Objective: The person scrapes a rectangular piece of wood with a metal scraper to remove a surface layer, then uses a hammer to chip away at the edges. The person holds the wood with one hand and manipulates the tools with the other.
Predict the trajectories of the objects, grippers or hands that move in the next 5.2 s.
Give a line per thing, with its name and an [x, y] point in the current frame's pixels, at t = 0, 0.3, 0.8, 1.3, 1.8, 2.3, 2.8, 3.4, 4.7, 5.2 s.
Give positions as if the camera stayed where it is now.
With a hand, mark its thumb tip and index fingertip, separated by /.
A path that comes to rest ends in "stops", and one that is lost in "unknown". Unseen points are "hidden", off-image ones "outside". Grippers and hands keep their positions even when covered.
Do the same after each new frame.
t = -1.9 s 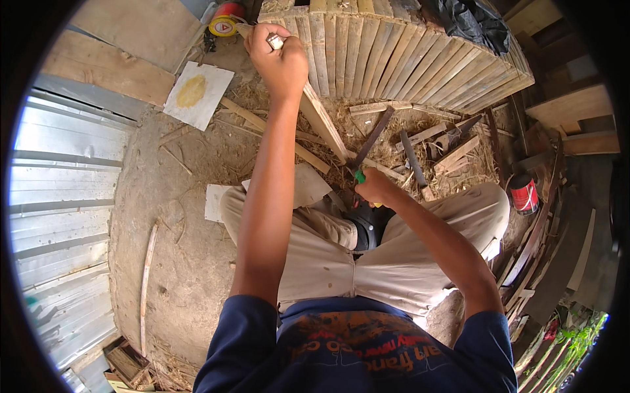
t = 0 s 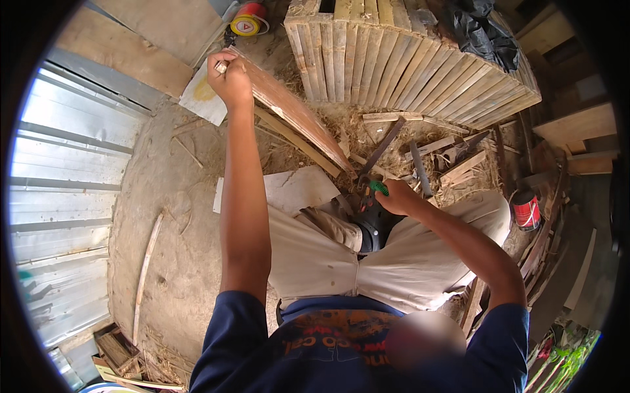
reddish-brown wooden board with edge strip: [287, 108] [293, 106] [323, 114] [340, 122] [312, 105] [303, 108] [302, 113] [302, 113] [328, 107] [326, 109]
claw hammer with green and yellow handle: [377, 187] [373, 173] [373, 194] [375, 182] [380, 160] [359, 194] [356, 190] [367, 178] [372, 177] [375, 176]
left hand: [239, 61]/[234, 56] [249, 55]/[246, 51] [307, 53]/[307, 49] [332, 59]/[332, 51] [278, 45]/[279, 41] [256, 60]/[252, 56] [253, 68]/[249, 62] [248, 70]/[243, 67] [300, 49]/[299, 43] [298, 47]/[297, 42]
right hand: [378, 196]/[386, 193] [370, 181]/[382, 189] [360, 184]/[367, 195] [370, 188]/[382, 191] [382, 167]/[388, 158] [354, 186]/[357, 194] [353, 181]/[357, 190] [365, 177]/[371, 182] [376, 188]/[381, 190] [380, 191]/[382, 187]

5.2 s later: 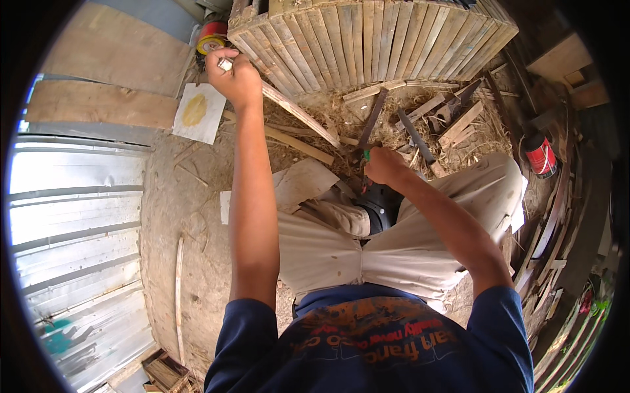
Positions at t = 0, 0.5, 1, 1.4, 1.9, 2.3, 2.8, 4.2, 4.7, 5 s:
reddish-brown wooden board with edge strip: [285, 104] [278, 108] [271, 109] [271, 110] [282, 104] [281, 98] [265, 104] [286, 103] [288, 104] [297, 104]
claw hammer with green and yellow handle: [365, 155] [366, 134] [364, 135] [362, 137] [357, 157] [356, 160] [349, 159] [355, 175] [362, 172] [360, 169]
left hand: [240, 57]/[236, 54] [212, 72]/[208, 70] [206, 82]/[201, 81] [210, 82]/[205, 79] [235, 62]/[231, 58] [240, 56]/[239, 52] [227, 70]/[225, 66] [254, 60]/[247, 56] [255, 57]/[248, 53] [259, 54]/[255, 50]
right hand: [374, 168]/[377, 164] [372, 149]/[381, 125] [363, 154]/[380, 127] [364, 154]/[378, 133] [354, 172]/[369, 155] [354, 178]/[367, 151] [358, 177]/[356, 152] [347, 180]/[349, 185] [353, 183]/[358, 183] [356, 177]/[357, 182]

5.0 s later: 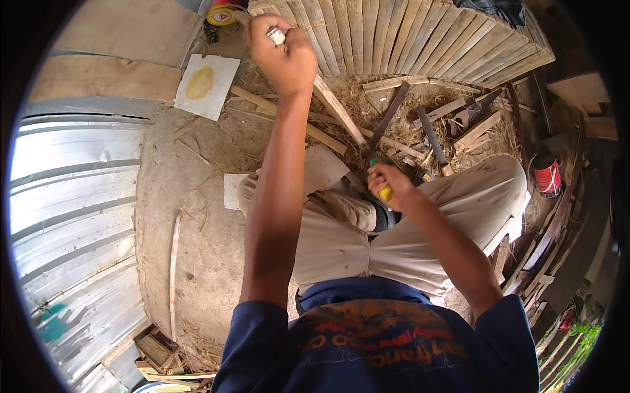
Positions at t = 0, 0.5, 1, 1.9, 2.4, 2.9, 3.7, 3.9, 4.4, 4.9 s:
reddish-brown wooden board with edge strip: [327, 97] [324, 98] [319, 95] [313, 96] [294, 102] [301, 105] [306, 96] [301, 93] [295, 97] [286, 96]
claw hammer with green and yellow handle: [375, 165] [380, 159] [378, 164] [396, 202] [378, 177] [376, 149] [371, 176] [369, 175] [365, 175] [361, 181]
left hand: [289, 35]/[285, 30] [287, 39]/[282, 33] [278, 38]/[273, 31] [245, 45]/[241, 41] [230, 69]/[225, 65] [241, 66]/[235, 62] [237, 46]/[232, 46] [230, 50]/[226, 46] [219, 61]/[212, 58] [210, 61]/[203, 57]
right hand: [370, 173]/[370, 178] [382, 178]/[388, 171] [368, 180]/[379, 176] [386, 208]/[389, 209] [375, 187]/[387, 184] [367, 156]/[380, 148] [366, 161]/[368, 168] [369, 159]/[368, 165] [360, 159]/[364, 166] [351, 168]/[358, 171]

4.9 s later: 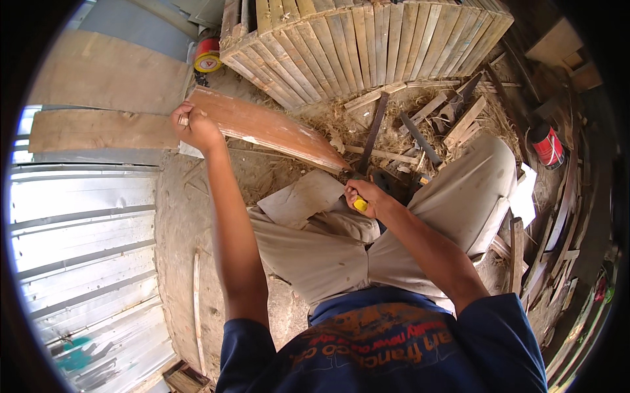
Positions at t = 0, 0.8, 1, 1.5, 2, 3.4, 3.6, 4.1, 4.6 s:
reddish-brown wooden board with edge strip: [268, 130] [263, 123] [261, 126] [272, 143] [287, 137] [308, 156] [309, 155] [310, 151] [304, 152]
claw hammer with green and yellow handle: [355, 196] [342, 189] [344, 185] [368, 174] [352, 155] [372, 187] [374, 185] [374, 172] [371, 171]
left hand: [197, 110]/[190, 107] [189, 98]/[184, 94] [187, 106]/[179, 102] [191, 127]/[182, 124] [277, 125]/[253, 137] [269, 138]/[269, 146] [271, 135]/[270, 143] [272, 129]/[269, 138] [262, 126]/[257, 135]
right hand: [344, 185]/[351, 187] [338, 177]/[339, 183] [340, 170]/[341, 174] [358, 181]/[365, 161] [346, 168]/[359, 145] [317, 203]/[320, 206] [319, 200]/[314, 202] [319, 172]/[320, 177] [313, 159]/[323, 173]

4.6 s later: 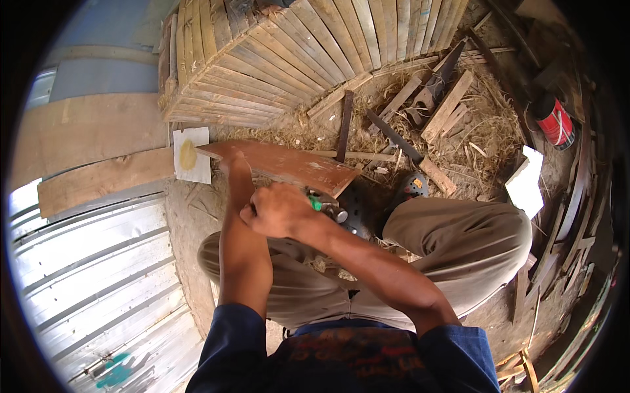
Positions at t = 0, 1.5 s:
reddish-brown wooden board with edge strip: [282, 164] [286, 180]
claw hammer with green and yellow handle: [315, 203] [318, 229]
left hand: [235, 150]/[234, 158] [235, 170]/[230, 181]
right hand: [249, 209]/[267, 214] [264, 248]/[275, 247]

